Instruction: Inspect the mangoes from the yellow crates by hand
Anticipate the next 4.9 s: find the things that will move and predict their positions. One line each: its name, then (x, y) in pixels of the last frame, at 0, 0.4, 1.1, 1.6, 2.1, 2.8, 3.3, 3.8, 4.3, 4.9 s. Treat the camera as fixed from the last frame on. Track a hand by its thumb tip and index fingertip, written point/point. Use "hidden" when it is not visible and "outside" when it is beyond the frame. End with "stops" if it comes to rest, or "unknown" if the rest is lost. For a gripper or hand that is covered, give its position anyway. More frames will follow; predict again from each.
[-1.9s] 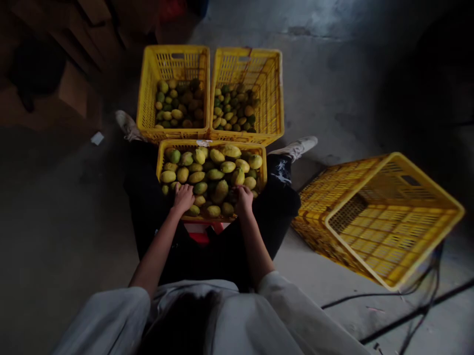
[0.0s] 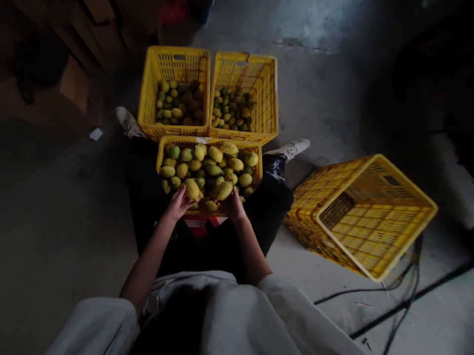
small yellow mango: (192, 189) (184, 196) hidden hidden (184, 191) (187, 185) stops
large yellow mango: (229, 149) (229, 149) (227, 150) (225, 153) (228, 167) (233, 191) (226, 194) (220, 190) (218, 193) (223, 187)

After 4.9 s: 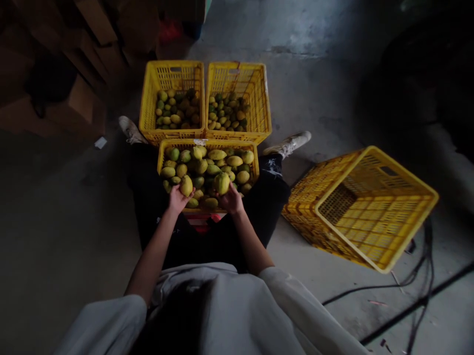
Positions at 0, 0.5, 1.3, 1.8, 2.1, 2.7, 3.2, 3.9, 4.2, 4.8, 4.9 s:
large yellow mango: (222, 183) (224, 185) (221, 185) (227, 181) (230, 190) (227, 185) (226, 185) (225, 187) (228, 185) stops
right hand: (227, 180)/(221, 177) (229, 179)/(228, 176) (225, 179)/(221, 180) (230, 181)/(228, 182) (237, 177)/(225, 181) (234, 176)/(229, 179) (231, 178)/(226, 181) (228, 185)/(225, 177) (231, 180)/(226, 178) (236, 179)/(232, 181) (236, 180)/(233, 179)

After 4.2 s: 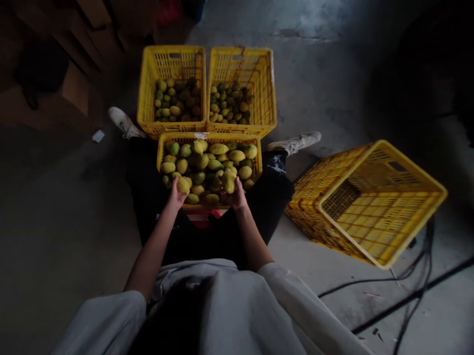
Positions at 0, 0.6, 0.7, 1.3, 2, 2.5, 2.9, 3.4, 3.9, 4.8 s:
left hand: (176, 174)/(180, 176) (178, 178)/(184, 176) (180, 178)/(184, 177) (180, 180)/(184, 174) (184, 180)/(187, 172) (187, 179)/(187, 174) (181, 175)/(188, 175) (181, 180)/(189, 175) (184, 177)/(187, 174) unknown
right hand: (233, 175)/(228, 174) (238, 175)/(233, 176) (238, 176)/(234, 175) (238, 178)/(230, 174) (231, 181)/(230, 169) (242, 173)/(233, 178) (236, 177)/(229, 171) (242, 176)/(232, 171) unknown

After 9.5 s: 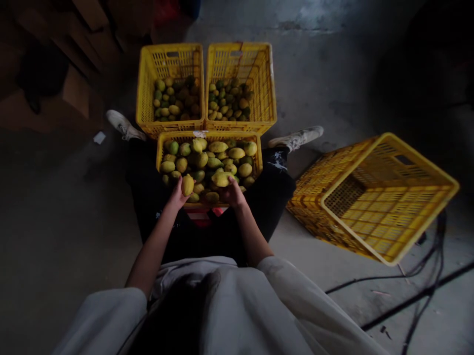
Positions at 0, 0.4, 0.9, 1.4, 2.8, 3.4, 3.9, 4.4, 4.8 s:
large yellow mango: (222, 179) (224, 180) (225, 183) (223, 176) (231, 184) (227, 183) (227, 179) (228, 176) (232, 181)
left hand: (181, 176)/(189, 176) (182, 180)/(188, 175) (186, 176)/(190, 176) (187, 179)/(186, 174) (175, 175)/(180, 171) stops
right hand: (226, 174)/(223, 174) (229, 175)/(226, 171) (225, 175)/(221, 176) (228, 172)/(226, 173) (238, 171)/(230, 174) (230, 172)/(224, 175) unknown

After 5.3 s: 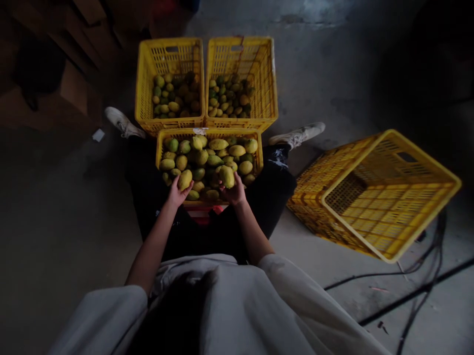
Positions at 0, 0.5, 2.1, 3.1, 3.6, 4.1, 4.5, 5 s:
large yellow mango: (227, 177) (225, 174) hidden (233, 175) (231, 177) (235, 183) (236, 183) (234, 178)
left hand: (179, 176)/(184, 171) (181, 174)/(184, 170) (181, 174)/(184, 171) (175, 173)/(179, 167) (170, 174)/(175, 167) (176, 175)/(183, 171) stops

